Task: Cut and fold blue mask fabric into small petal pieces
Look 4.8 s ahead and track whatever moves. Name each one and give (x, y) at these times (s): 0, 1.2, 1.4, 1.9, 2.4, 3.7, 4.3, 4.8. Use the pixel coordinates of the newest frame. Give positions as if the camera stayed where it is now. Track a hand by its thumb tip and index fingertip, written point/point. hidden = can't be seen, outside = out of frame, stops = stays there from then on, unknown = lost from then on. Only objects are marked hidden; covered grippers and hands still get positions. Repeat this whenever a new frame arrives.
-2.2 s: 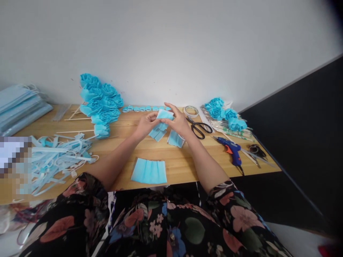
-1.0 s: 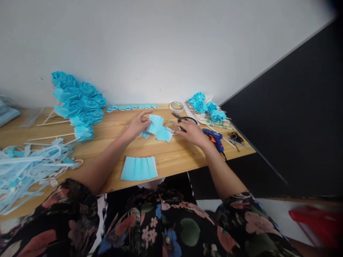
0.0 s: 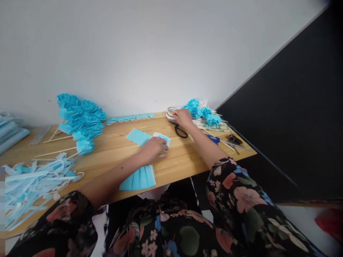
blue mask fabric square: (162, 138) (156, 143) stops
blue mask fabric square: (138, 136) (138, 136) (135, 139) (127, 123) (131, 126) (123, 129) (127, 128) (130, 128)
left hand: (167, 156)/(167, 152) (132, 130)/(134, 130) (131, 129)/(133, 125) (137, 126)/(138, 128) (141, 133)/(141, 132) (136, 125)/(142, 126) (131, 120)/(142, 128) (137, 126)/(140, 130)
right hand: (174, 115)/(174, 117) (147, 126)/(149, 128) (137, 132)/(139, 131) (138, 122)/(139, 117) (139, 119)/(141, 118) (142, 126)/(141, 127) (144, 124)/(145, 124) (144, 124)/(144, 120)

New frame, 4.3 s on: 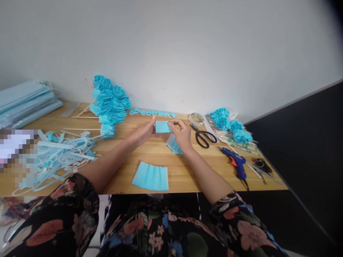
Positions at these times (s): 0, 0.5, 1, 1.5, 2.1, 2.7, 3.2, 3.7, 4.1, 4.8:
left hand: (159, 116)/(165, 126) (162, 123)/(162, 127) (164, 127)/(165, 130) (165, 126)/(161, 129) (162, 124)/(157, 127) (162, 123)/(158, 125) (161, 123)/(157, 126) (164, 127)/(161, 129) (164, 129)/(161, 131) (162, 124)/(157, 127)
right hand: (169, 123)/(169, 123) (169, 123)/(168, 118) (171, 122)/(169, 124) (165, 126)/(165, 126) (169, 125)/(170, 118) (169, 122)/(168, 115) (168, 127)/(168, 115) (167, 125)/(166, 116) (167, 125)/(167, 127) (168, 126)/(168, 118)

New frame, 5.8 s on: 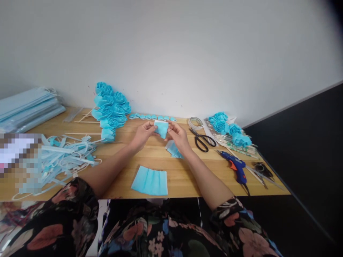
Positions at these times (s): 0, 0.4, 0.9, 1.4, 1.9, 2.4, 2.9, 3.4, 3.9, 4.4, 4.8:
blue mask fabric square: (161, 128) (163, 132) (162, 129) (164, 137) (166, 132) (164, 134) (165, 132) (161, 130) (161, 129) (162, 130) (163, 132)
left hand: (159, 126)/(157, 127) (163, 130)/(160, 132) (159, 126)/(156, 128) (165, 134)/(162, 135) (165, 131)/(161, 135) (164, 131)/(162, 130) (163, 130)/(158, 131) (161, 127)/(154, 129) (162, 128)/(162, 126) (163, 129)/(163, 128) (164, 130)/(162, 134)
right hand: (167, 128)/(166, 121) (164, 130)/(163, 124) (167, 129)/(165, 122) (165, 129)/(166, 132) (171, 125)/(170, 128) (168, 127)/(167, 130) (164, 132)/(165, 123) (167, 130)/(167, 120) (167, 129)/(166, 119) (165, 129)/(168, 135) (166, 130)/(164, 123)

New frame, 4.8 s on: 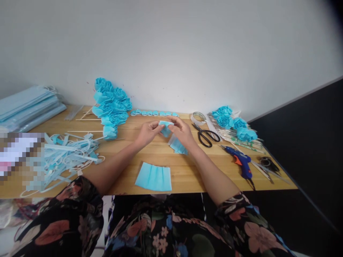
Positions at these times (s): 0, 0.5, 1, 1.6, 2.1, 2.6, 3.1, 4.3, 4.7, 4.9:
black-handled scissors: (205, 136) (205, 136) (205, 136) (205, 136) (205, 136) (205, 136) (205, 136) (199, 131) (180, 140) (178, 142)
blue mask fabric square: (166, 128) (168, 127) (168, 128) (166, 126) (163, 126) (162, 124) (162, 125) (153, 118) stops
left hand: (167, 126)/(164, 130) (165, 126)/(161, 130) (166, 128)/(166, 127) (164, 125)/(161, 126) (162, 121)/(157, 124) (163, 124)/(161, 120) (163, 124)/(161, 125) (153, 118)/(152, 117) stops
right hand: (168, 125)/(166, 119) (175, 120)/(174, 122) (173, 121)/(173, 124) (165, 130)/(166, 118) (168, 128)/(167, 117) (168, 128)/(167, 117) (172, 123)/(170, 114) (195, 131)/(190, 126) (181, 132)/(169, 138) (178, 135)/(166, 141)

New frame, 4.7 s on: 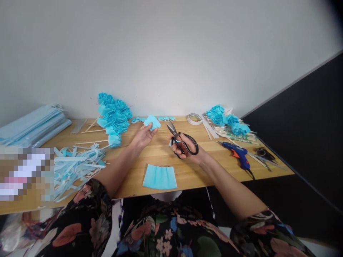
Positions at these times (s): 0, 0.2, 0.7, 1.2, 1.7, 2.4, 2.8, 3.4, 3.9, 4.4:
black-handled scissors: (180, 139) (178, 142) (175, 140) (173, 138) (171, 134) (170, 138) stops
blue mask fabric square: (152, 122) (152, 122) (153, 122) (156, 124) (153, 122) (154, 124) (152, 124) (152, 124) (153, 125) (157, 127)
left hand: (152, 123)/(151, 121) (152, 123)/(151, 122) (153, 123)/(152, 122) (156, 124)/(155, 122) (153, 122)/(153, 121) (155, 124)/(155, 123) (154, 124)/(154, 123) (155, 124)/(155, 124) (156, 124)/(156, 123) (160, 127)/(161, 126)
right hand: (179, 132)/(169, 139) (177, 135)/(167, 142) (173, 134)/(164, 141) (171, 132)/(163, 137) (170, 123)/(164, 134) (169, 128)/(164, 137) (168, 131)/(162, 139) (168, 132)/(159, 137) (167, 133)/(161, 134) (169, 130)/(160, 130)

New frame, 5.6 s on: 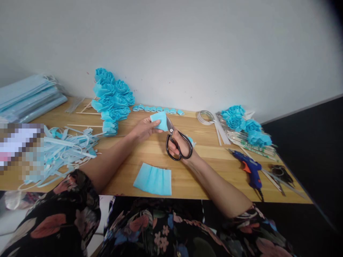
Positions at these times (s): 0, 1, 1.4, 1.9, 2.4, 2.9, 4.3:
black-handled scissors: (175, 138) (176, 138) (176, 139) (180, 137) (204, 135) (214, 141) (214, 141)
blue mask fabric square: (160, 121) (162, 126) (162, 125) (161, 124) (160, 122) (163, 126) (166, 132)
left hand: (162, 121)/(164, 120) (165, 125)/(168, 126) (165, 125)/(168, 125) (164, 122)/(164, 124) (163, 121)/(161, 120) (167, 124)/(168, 124) (166, 124)/(161, 127)
right hand: (175, 128)/(163, 128) (179, 128)/(165, 128) (176, 128)/(164, 127) (183, 127)/(168, 126) (200, 139)/(198, 128) (166, 123)/(167, 125) (169, 126)/(169, 128)

